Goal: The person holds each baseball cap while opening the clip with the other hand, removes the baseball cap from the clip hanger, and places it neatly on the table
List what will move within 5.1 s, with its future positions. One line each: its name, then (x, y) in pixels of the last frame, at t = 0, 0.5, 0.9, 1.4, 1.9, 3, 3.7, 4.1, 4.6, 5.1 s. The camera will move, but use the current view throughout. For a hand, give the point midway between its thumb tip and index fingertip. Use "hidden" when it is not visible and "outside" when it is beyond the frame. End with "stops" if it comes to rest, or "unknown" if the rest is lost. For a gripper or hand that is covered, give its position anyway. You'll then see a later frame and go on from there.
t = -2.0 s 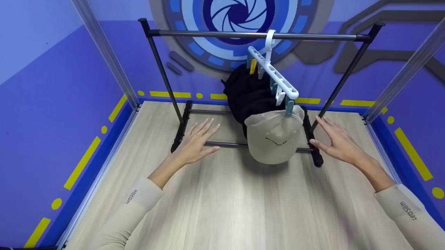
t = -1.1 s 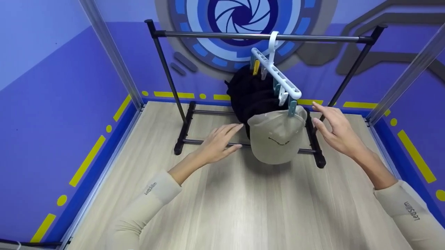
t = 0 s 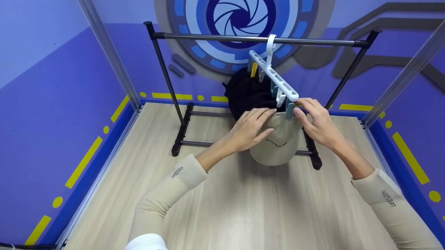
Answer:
beige baseball cap: (275, 139) (275, 141) (275, 142) (273, 143) (271, 146) (269, 147) (267, 154) (263, 157) (256, 165) (247, 168)
left hand: (277, 122) (282, 120) (283, 120) (283, 123) (281, 125) (280, 125) (278, 135) (276, 139) (271, 144) (258, 147)
right hand: (296, 109) (294, 109) (292, 107) (288, 109) (286, 110) (286, 108) (287, 106) (286, 107) (286, 110) (289, 110)

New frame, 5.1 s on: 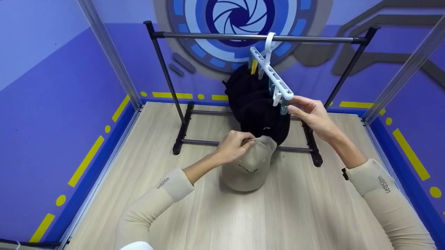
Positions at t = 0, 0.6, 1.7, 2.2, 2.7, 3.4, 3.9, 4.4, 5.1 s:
beige baseball cap: (248, 165) (238, 171) (211, 162) (203, 160) (198, 162) (196, 164) (198, 168) stops
left hand: (258, 145) (247, 150) (203, 141) (186, 142) (178, 147) (177, 145) (185, 133) (221, 123) (257, 122)
right hand: (288, 107) (297, 111) (304, 121) (305, 122) (313, 124) (314, 127) (315, 128) (310, 127) (302, 112)

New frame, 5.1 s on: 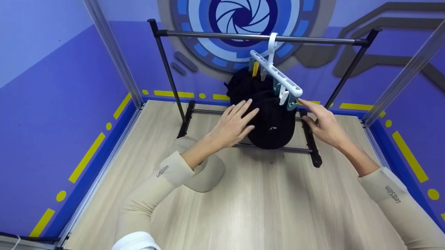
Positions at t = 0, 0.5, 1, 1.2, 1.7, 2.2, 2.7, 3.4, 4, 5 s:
black cap with small logo: (271, 124) (271, 124) (269, 125) (271, 126) (270, 127) (271, 128) (271, 129) (268, 136) (267, 137) (259, 143)
left hand: (258, 121) (269, 109) (272, 105) (272, 105) (275, 105) (277, 105) (277, 107) (278, 113) (276, 117) (269, 123)
right hand: (303, 112) (297, 101) (286, 97) (282, 98) (282, 95) (282, 95) (281, 95) (284, 94) (291, 93) (306, 101)

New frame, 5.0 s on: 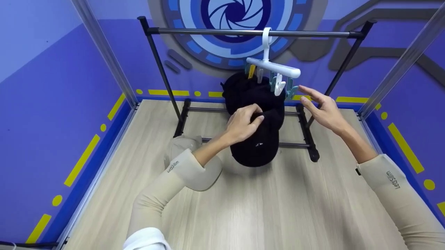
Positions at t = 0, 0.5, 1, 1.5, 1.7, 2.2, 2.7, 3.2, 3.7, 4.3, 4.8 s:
black cap with small logo: (256, 140) (241, 145) (223, 152) (219, 159) (218, 161) (213, 162) (210, 162) (210, 162) (214, 165) stops
left hand: (265, 119) (250, 125) (231, 134) (211, 138) (206, 140) (193, 145) (188, 146) (188, 146) (204, 130) (239, 109) (259, 97)
right hand: (302, 96) (306, 104) (307, 110) (307, 112) (307, 113) (308, 116) (308, 125) (308, 134) (310, 128) (306, 107) (292, 91)

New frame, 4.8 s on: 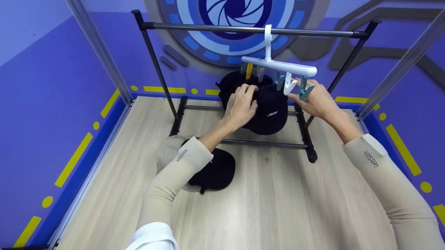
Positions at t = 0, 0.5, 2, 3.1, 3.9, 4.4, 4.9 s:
dark cap with white letter logo: (267, 110) (268, 110) (263, 113) (263, 118) (262, 125) (261, 127) (253, 133)
left hand: (259, 98) (268, 93) (271, 91) (269, 96) (271, 103) (269, 105) (264, 110)
right hand: (292, 92) (285, 88) (276, 85) (274, 81) (275, 87) (280, 98) (287, 102)

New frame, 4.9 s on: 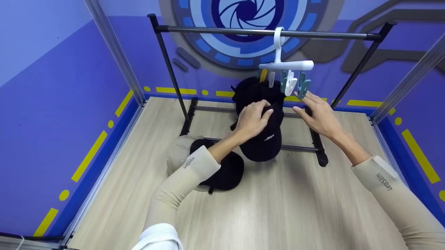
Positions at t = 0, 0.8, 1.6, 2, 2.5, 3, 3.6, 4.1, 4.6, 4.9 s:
dark cap with white letter logo: (262, 135) (250, 152) (242, 162) (243, 164) (241, 165) (238, 166) stops
left hand: (274, 112) (268, 131) (253, 141) (245, 143) (232, 146) (224, 149) (217, 148) (216, 147) (223, 139) (230, 131)
right hand: (297, 104) (303, 117) (310, 117) (309, 117) (305, 118) (301, 121) (306, 124) (305, 127) stops

